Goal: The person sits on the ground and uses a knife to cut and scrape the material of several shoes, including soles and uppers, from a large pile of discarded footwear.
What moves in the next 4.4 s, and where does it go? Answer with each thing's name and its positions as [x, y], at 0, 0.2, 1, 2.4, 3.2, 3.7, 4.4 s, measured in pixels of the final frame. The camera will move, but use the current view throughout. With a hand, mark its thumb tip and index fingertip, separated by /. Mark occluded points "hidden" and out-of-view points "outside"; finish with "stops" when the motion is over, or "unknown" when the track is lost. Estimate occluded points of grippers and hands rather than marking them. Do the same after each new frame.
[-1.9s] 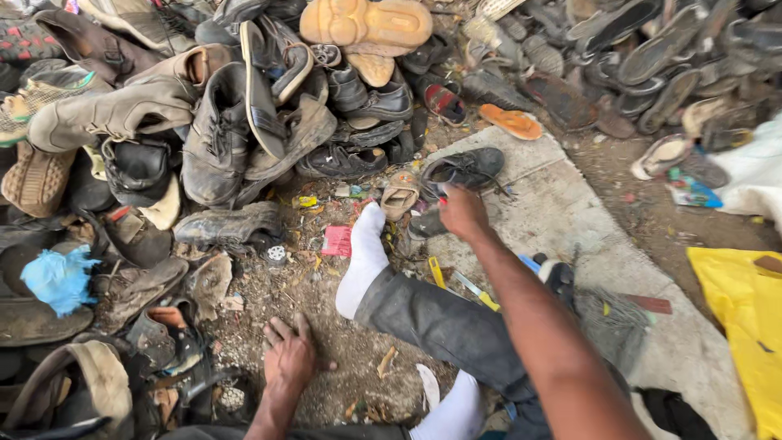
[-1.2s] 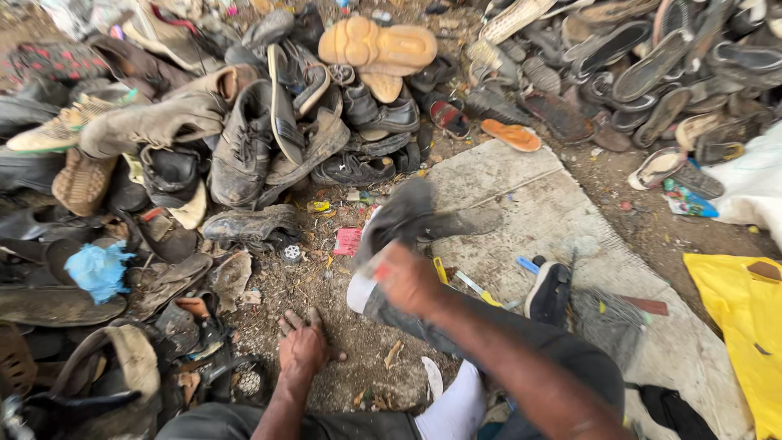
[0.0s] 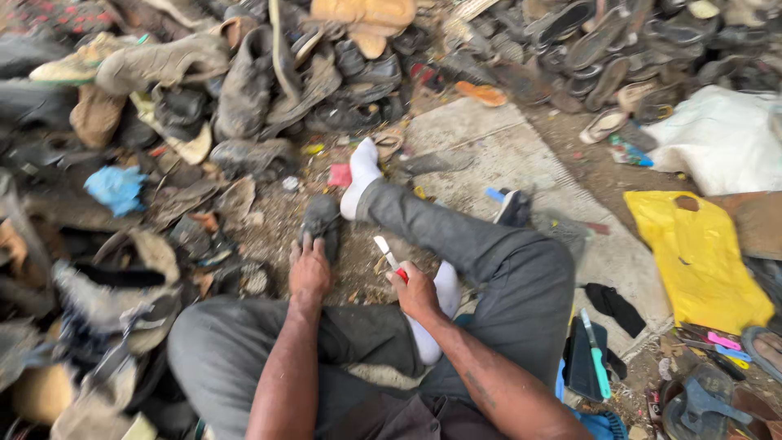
red-handled knife: [392, 260] [388, 274] [381, 264] [386, 264] [352, 242] [376, 270] [355, 260]
dark lace-up shoe (upper): [321, 227] [322, 228] [337, 234] [338, 233] [336, 227] [337, 231] [342, 236]
left hand: [331, 267]/[320, 243] [326, 260]/[312, 255] [332, 251]/[328, 255] [344, 255]/[331, 247] [339, 255]/[337, 255] [343, 256]/[340, 253] [351, 257]/[344, 256]
right hand: [390, 274]/[399, 273] [384, 286]/[398, 286] [387, 278]/[384, 281] [394, 272]/[396, 272] [357, 246]/[366, 254] [383, 277]/[384, 272] [357, 265]/[361, 276]

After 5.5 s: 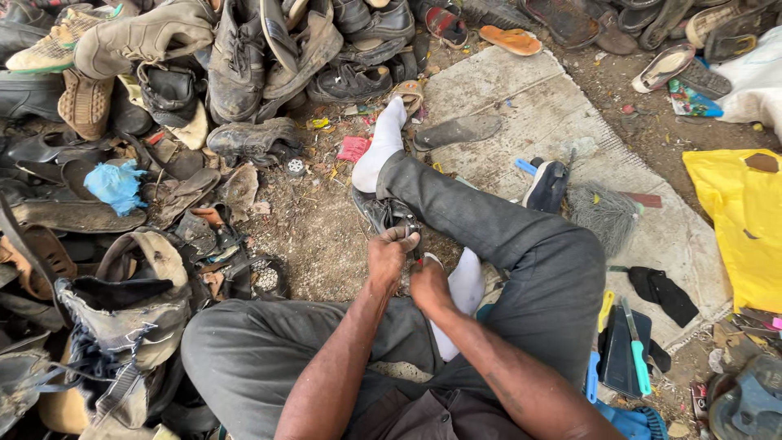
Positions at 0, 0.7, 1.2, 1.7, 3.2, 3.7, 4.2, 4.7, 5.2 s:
red-handled knife: [415, 254] [410, 274] [406, 271] [412, 270] hidden [391, 250] [382, 256] [388, 288] [398, 269]
dark lace-up shoe (upper): [387, 220] [395, 218] [395, 219] [371, 229] [352, 244] [355, 239] [353, 237] [354, 246] [361, 236]
left hand: [417, 236]/[416, 232] [411, 227]/[413, 226] [395, 227]/[396, 225] [397, 254]/[396, 249] [383, 219]/[376, 212] [364, 212]/[360, 227] [358, 211]/[358, 225] [346, 210]/[346, 220] [391, 241]/[357, 214]
right hand: [417, 263]/[419, 267] [409, 274]/[405, 282] [404, 281]/[400, 287] [406, 276]/[404, 278] [404, 271]/[403, 270] [393, 254]/[398, 259] [384, 255]/[386, 260] [388, 283]/[393, 292] [393, 269]/[397, 271]

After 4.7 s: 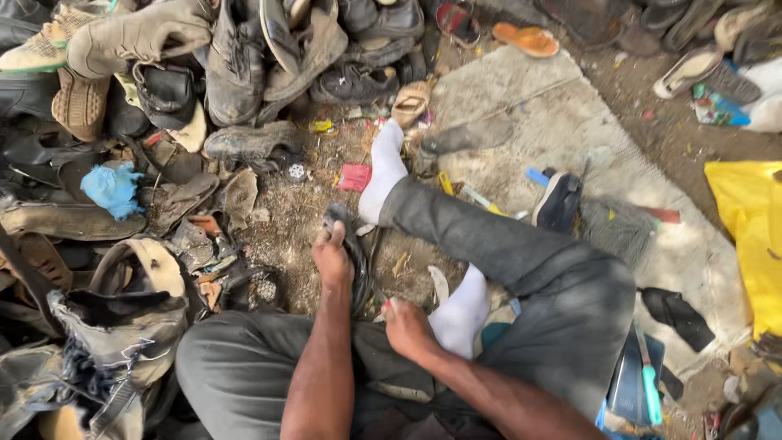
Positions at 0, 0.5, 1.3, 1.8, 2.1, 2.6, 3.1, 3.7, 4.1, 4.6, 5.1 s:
red-handled knife: [385, 301] [396, 280] [406, 287] [412, 301] [420, 323] [329, 176] [373, 261] [380, 247] [377, 219] [358, 228] [368, 242]
dark lace-up shoe (upper): [349, 257] [357, 246] [368, 253] [375, 258] [373, 261] [361, 251] [361, 267] [348, 256] [350, 263] [351, 268] [361, 273]
navy blue cloth piece: hidden hidden hidden [388, 246] [388, 246] [295, 179] [321, 225] [288, 228] stops
left hand: [342, 218]/[342, 228] [389, 253]/[353, 223] [373, 239]/[350, 235] [363, 238]/[352, 243] [351, 240]/[355, 244] [352, 252]/[321, 252] [335, 242]/[319, 222] [359, 240]/[335, 247] [359, 243]/[341, 245] [354, 242]/[347, 247] [351, 248]/[345, 252]
right hand: [384, 296]/[389, 304] [391, 280]/[394, 281] [403, 290]/[409, 296] [414, 305]/[413, 315] [420, 332]/[427, 340] [342, 182]/[355, 189] [374, 262]/[382, 262] [389, 257]/[383, 260] [379, 215]/[373, 213] [367, 235]/[361, 226] [376, 249]/[369, 242]

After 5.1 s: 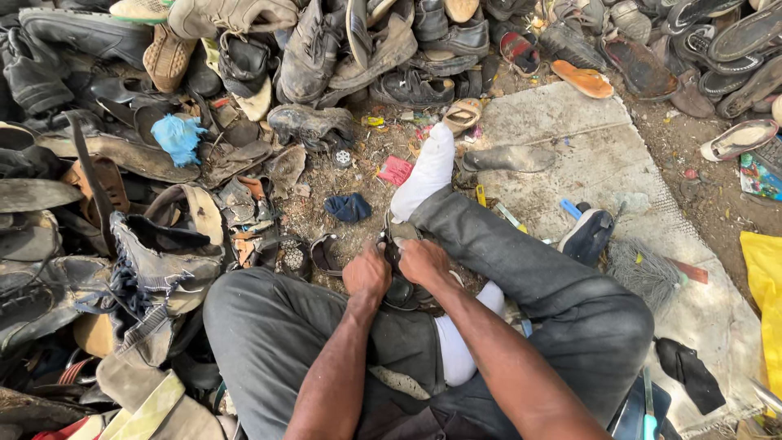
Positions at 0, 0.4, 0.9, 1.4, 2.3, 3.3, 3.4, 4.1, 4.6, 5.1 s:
red-handled knife: [398, 243] [408, 273] [405, 282] [454, 273] [430, 262] [441, 260] [438, 264] [459, 287] [623, 98] [456, 119]
dark lace-up shoe (upper): [386, 271] [383, 276] [381, 283] [343, 217] [394, 261] [243, 203] [134, 179] hidden hidden hidden
dark shoe sole: [412, 253] [412, 253] [412, 253] [412, 253] [412, 253] [412, 253] [412, 253] [399, 270] [542, 110] hidden
left hand: [381, 245]/[374, 248] [374, 246]/[366, 252] [386, 259]/[374, 266] [337, 212]/[325, 216] [438, 292]/[402, 249] [232, 228]/[231, 213] [195, 224]/[193, 210] [349, 220]/[337, 215] [370, 252]/[349, 215] [370, 266]/[349, 220]
right hand: [405, 251]/[399, 244] [419, 285]/[412, 278] [421, 294]/[421, 292] [458, 282]/[459, 280] [441, 269]/[432, 260] [442, 276]/[443, 261] [433, 279]/[437, 272] [442, 299]/[442, 294] [588, 111]/[578, 111] [462, 125]/[465, 113]

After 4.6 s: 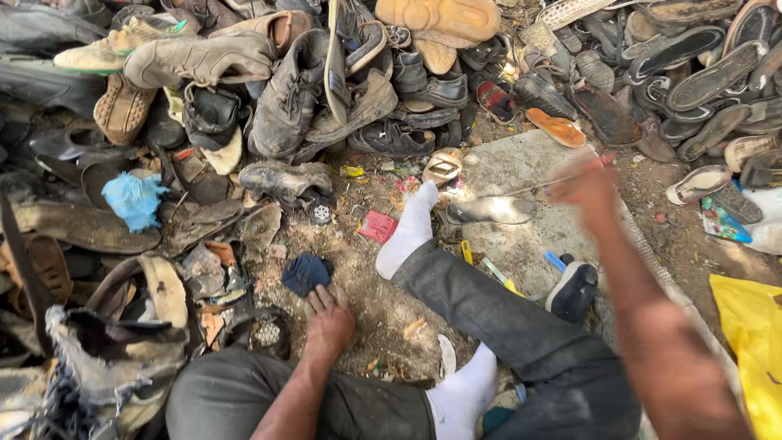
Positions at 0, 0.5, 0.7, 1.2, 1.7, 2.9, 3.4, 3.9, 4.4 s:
red-handled knife: [599, 163] [438, 177] [461, 141] [510, 8] [393, 339] [416, 330] [497, 325] [415, 326] [390, 300]
small tan sandal: [442, 167] [442, 164] [448, 136] [461, 11] [371, 320] [378, 292] [378, 295] [376, 296] [372, 295]
left hand: [359, 323]/[335, 283] [359, 337]/[334, 287] [359, 340]/[333, 289] [361, 345]/[334, 295] [332, 293]/[320, 303] [399, 304]/[382, 294] [391, 307]/[379, 302] [382, 298]/[372, 298] [379, 297]/[373, 294]
right hand: [566, 174]/[557, 173] [444, 183]/[446, 170] [453, 146]/[460, 132] [482, 70]/[495, 72] [381, 344]/[390, 339] [422, 351]/[418, 351] [501, 314]/[494, 313] [424, 341]/[424, 339] [393, 311]/[399, 311]

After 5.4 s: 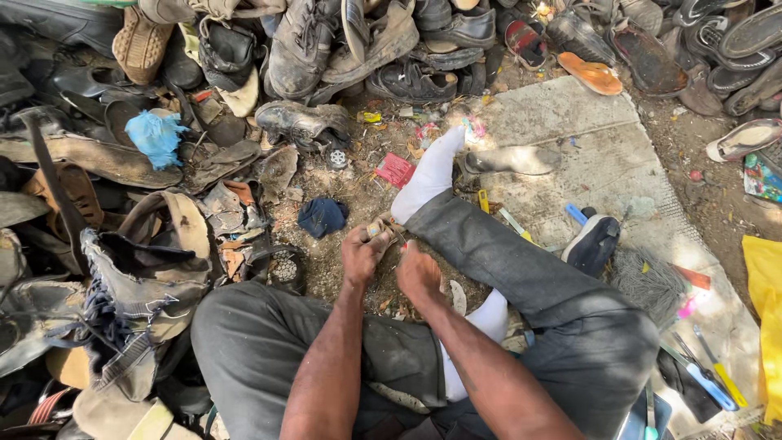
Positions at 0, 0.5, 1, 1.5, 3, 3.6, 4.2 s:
red-handled knife: [401, 243] [412, 251] [399, 252] [408, 254] [440, 329] [407, 252] [398, 246]
left hand: [385, 236]/[381, 232] [375, 232]/[374, 227] [379, 231]/[377, 226] [389, 236]/[386, 234] [404, 252]/[398, 236] [389, 232]/[381, 230] [391, 232]/[385, 229]
right hand: [406, 255]/[411, 255] [419, 283]/[426, 270] [402, 270]/[405, 262] [417, 267]/[419, 270] [453, 348]/[447, 357] [415, 261]/[414, 270] [402, 256]/[402, 264]

